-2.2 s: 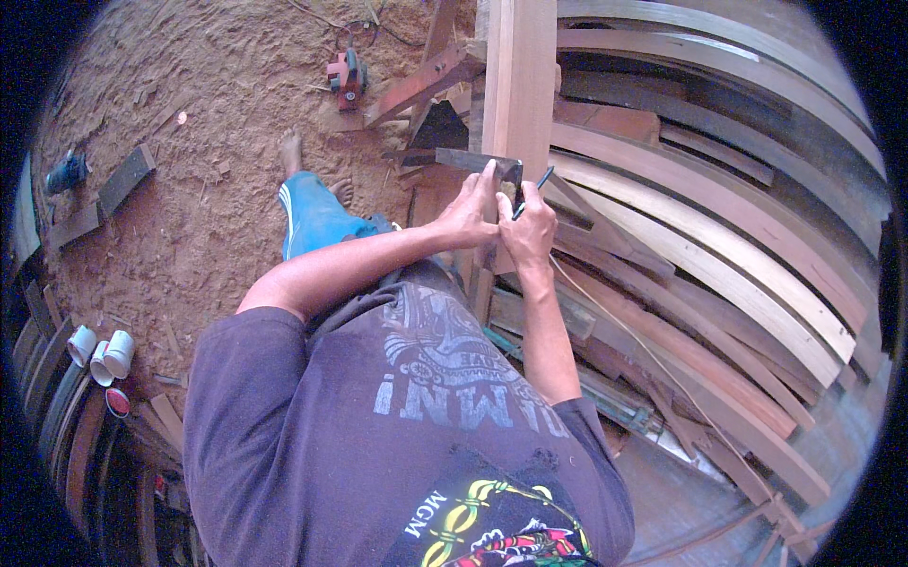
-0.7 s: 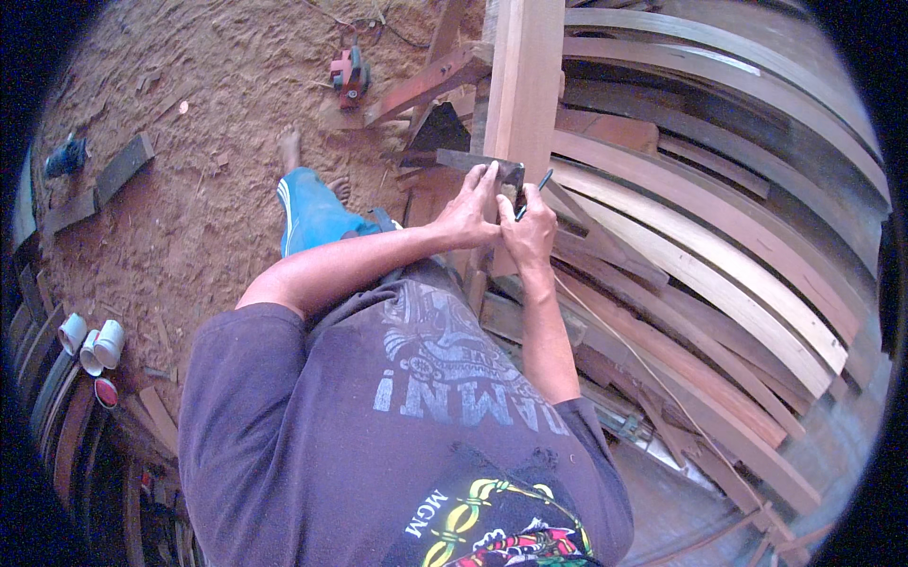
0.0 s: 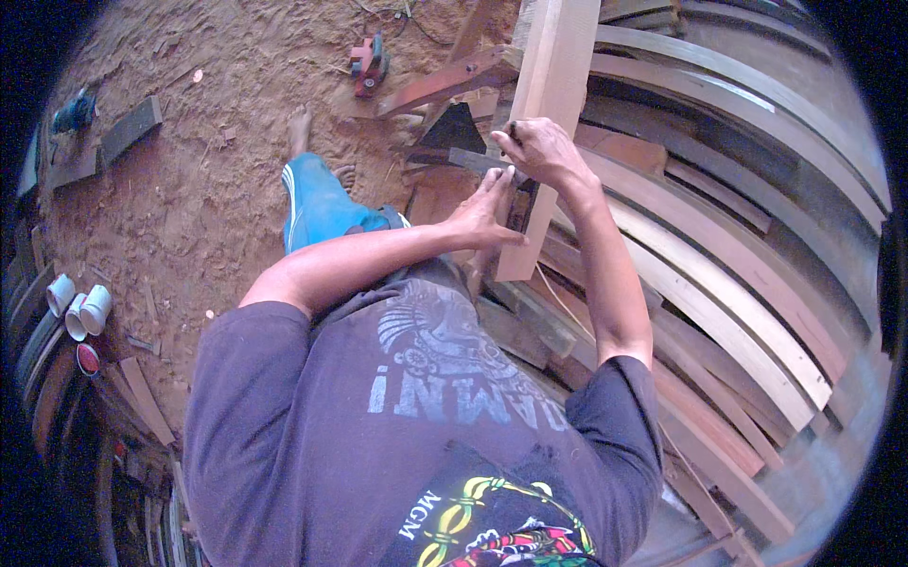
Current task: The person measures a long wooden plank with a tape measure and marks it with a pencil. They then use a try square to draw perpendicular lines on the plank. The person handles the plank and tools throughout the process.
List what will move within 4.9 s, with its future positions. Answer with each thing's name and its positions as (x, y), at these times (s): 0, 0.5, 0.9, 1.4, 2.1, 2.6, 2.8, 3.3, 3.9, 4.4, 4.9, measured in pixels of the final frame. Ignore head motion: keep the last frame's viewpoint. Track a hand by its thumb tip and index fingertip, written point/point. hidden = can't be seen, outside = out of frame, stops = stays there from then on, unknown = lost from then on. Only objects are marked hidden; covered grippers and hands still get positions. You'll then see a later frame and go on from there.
dark blue pencil: (511, 135) (494, 123) (522, 131) (543, 192) (544, 190) (543, 190) (543, 189) (578, 169) (516, 130) (495, 118) (595, 133)
right hand: (494, 137)/(516, 145) (487, 133)/(512, 135) (512, 137)/(527, 138) (512, 198)/(527, 192) (514, 197)/(529, 193) (512, 199)/(528, 196) (513, 198)/(528, 197) (556, 167)/(565, 145) (501, 135)/(520, 142) (491, 129)/(511, 128) (575, 127)/(575, 125)

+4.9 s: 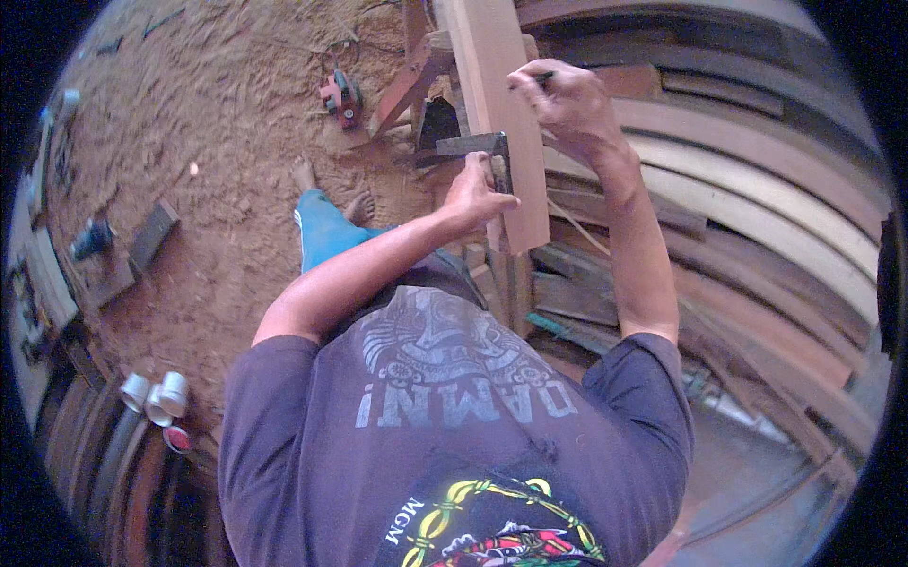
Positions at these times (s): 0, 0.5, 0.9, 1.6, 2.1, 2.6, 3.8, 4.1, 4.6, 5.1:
metal try square: (475, 145) (361, 175) (458, 209) (499, 199) (495, 203) (497, 208) (369, 107) (378, 18) outside outside
dark blue pencil: (541, 78) hidden hidden (494, 287) (494, 287) (488, 285) (435, 111) (448, 27) outside outside
left hand: (516, 205)/(487, 159) (373, 244)/(363, 209) (404, 193)/(421, 179) (489, 121)/(498, 113) (484, 122)/(491, 113) (486, 117)/(494, 110) (233, 196)/(234, 197) (213, 146)/(216, 149) (224, 121)/(227, 122) (245, 66)/(249, 70)
right hand: (516, 81)/(520, 79) (463, 259)/(468, 250) (446, 272)/(457, 276) (490, 270)/(496, 272) (485, 267)/(490, 270) (487, 266)/(495, 272) (404, 132)/(422, 113) (409, 35)/(430, 27) (450, 6)/(465, 1) outside

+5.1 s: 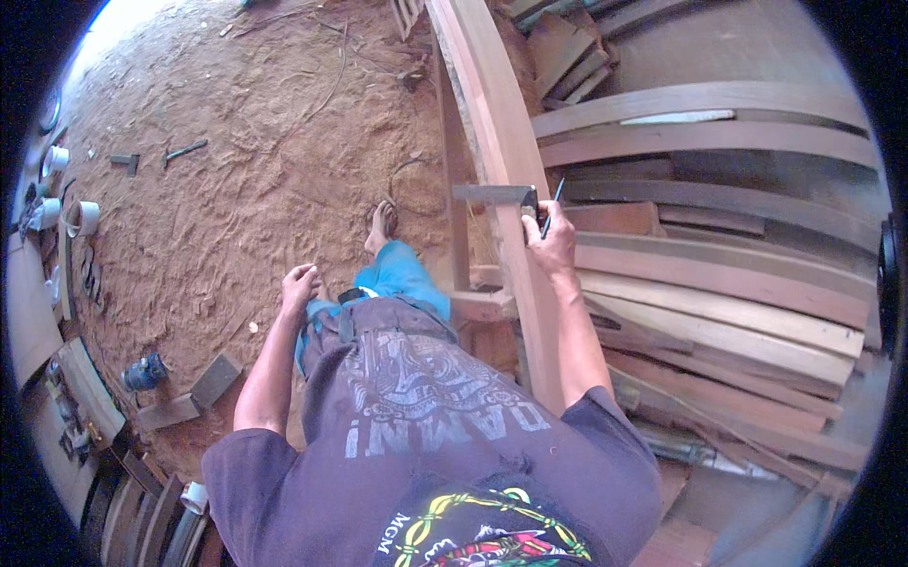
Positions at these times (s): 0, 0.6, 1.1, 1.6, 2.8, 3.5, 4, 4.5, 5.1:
dark blue pencil: (553, 207) (540, 198) (553, 192) (548, 192) (543, 191) (543, 182) stops
left hand: (313, 268)/(313, 266) (364, 256)/(360, 257) (368, 275)/(367, 272) (489, 250)/(477, 219) (530, 246)/(494, 193) (528, 237)/(496, 183) stops
right hand: (527, 216)/(538, 207) (510, 220)/(520, 207) (520, 210)/(530, 197) (521, 209)/(532, 199) (519, 209)/(529, 200) (518, 200)/(527, 192) stops

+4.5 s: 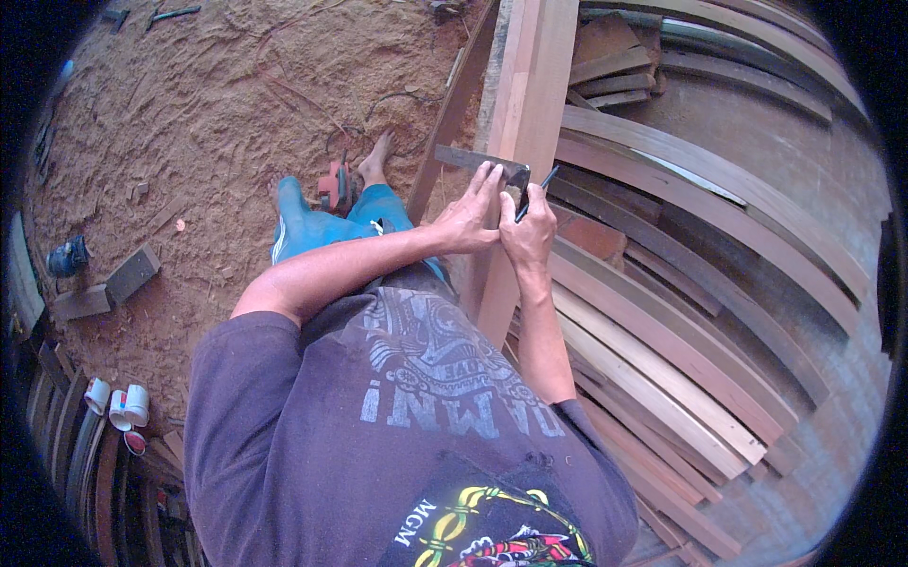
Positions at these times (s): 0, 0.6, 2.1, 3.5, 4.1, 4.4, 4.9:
dark blue pencil: (543, 186) (543, 186) (489, 118) (535, 189) (535, 181) (571, 161) (547, 122)
right hand: (506, 194)/(521, 190) (506, 193)/(522, 187) (480, 127)/(506, 127) (509, 195)/(523, 189) (506, 187)/(520, 183) (544, 163)/(553, 142) (527, 114)/(526, 114)

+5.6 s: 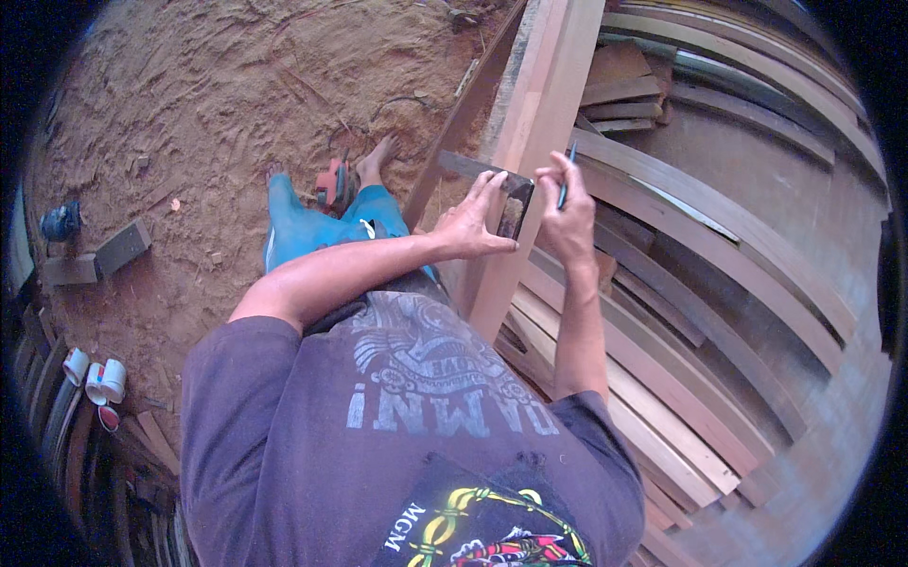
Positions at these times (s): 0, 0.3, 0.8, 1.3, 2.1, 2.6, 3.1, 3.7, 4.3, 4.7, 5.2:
metal try square: (485, 170) (482, 169) (480, 169) (488, 171) (499, 139) (500, 136) (500, 135) (499, 136) (500, 136) (498, 135) (489, 132)
dark blue pencil: (566, 176) (526, 143) (499, 134) (575, 153) (547, 170) (549, 166) (549, 166) (547, 167) (547, 169) (588, 135) (518, 100)
left hand: (511, 248)/(499, 170) (512, 247)/(500, 170) (513, 248)/(496, 170) (510, 250)/(498, 173) (522, 211)/(507, 139) (522, 210)/(509, 139) (523, 211)/(509, 138) (523, 210)/(509, 138) (524, 208)/(506, 137) (528, 210)/(506, 140) (527, 208)/(510, 134)
right hand: (544, 177)/(555, 154) (502, 143)/(518, 150) (486, 142)/(514, 144) (543, 158)/(549, 152) (519, 172)/(532, 170) (521, 169)/(533, 167) (520, 172)/(534, 168) (520, 172)/(534, 169) (521, 171)/(534, 168) (565, 127)/(568, 116) (503, 102)/(530, 111)

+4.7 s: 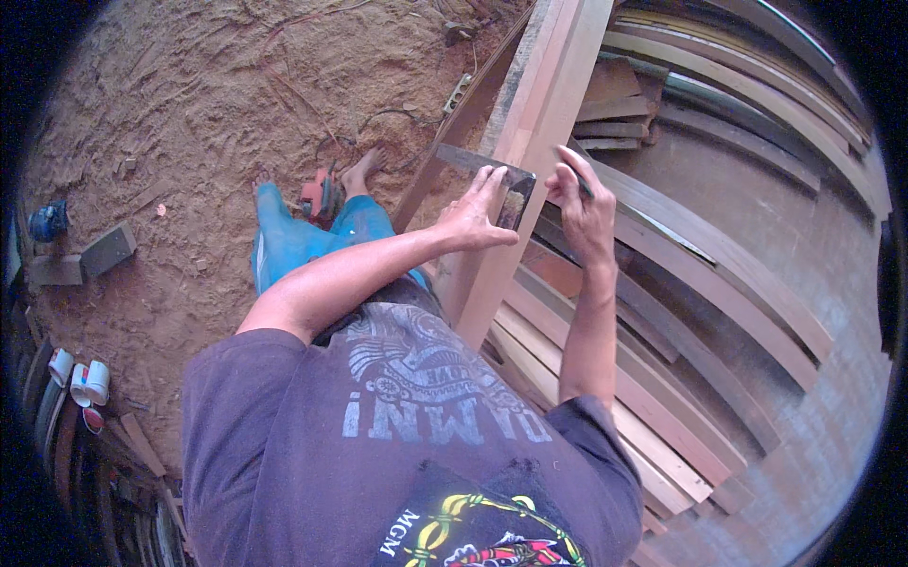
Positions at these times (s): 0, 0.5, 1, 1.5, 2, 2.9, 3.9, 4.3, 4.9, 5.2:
dark blue pencil: (576, 176) (509, 133) (533, 145) (525, 194) (528, 202) (531, 201) (533, 200) (533, 201) (504, 129) (511, 128)
left hand: (512, 241)/(493, 169) (510, 238)/(499, 163) (511, 243)/(492, 169) (492, 237)/(483, 164) (494, 233)/(492, 167) (502, 232)/(496, 163) (502, 232)/(498, 160) (505, 235)/(497, 160) (514, 240)/(497, 165) (513, 240)/(496, 164)
right hand: (554, 168)/(557, 155) (494, 136)/(520, 144) (519, 145)/(532, 153) (492, 199)/(510, 189) (500, 201)/(515, 200) (505, 198)/(519, 201) (505, 195)/(520, 196) (511, 197)/(525, 190) (490, 135)/(508, 141) (504, 137)/(527, 142)

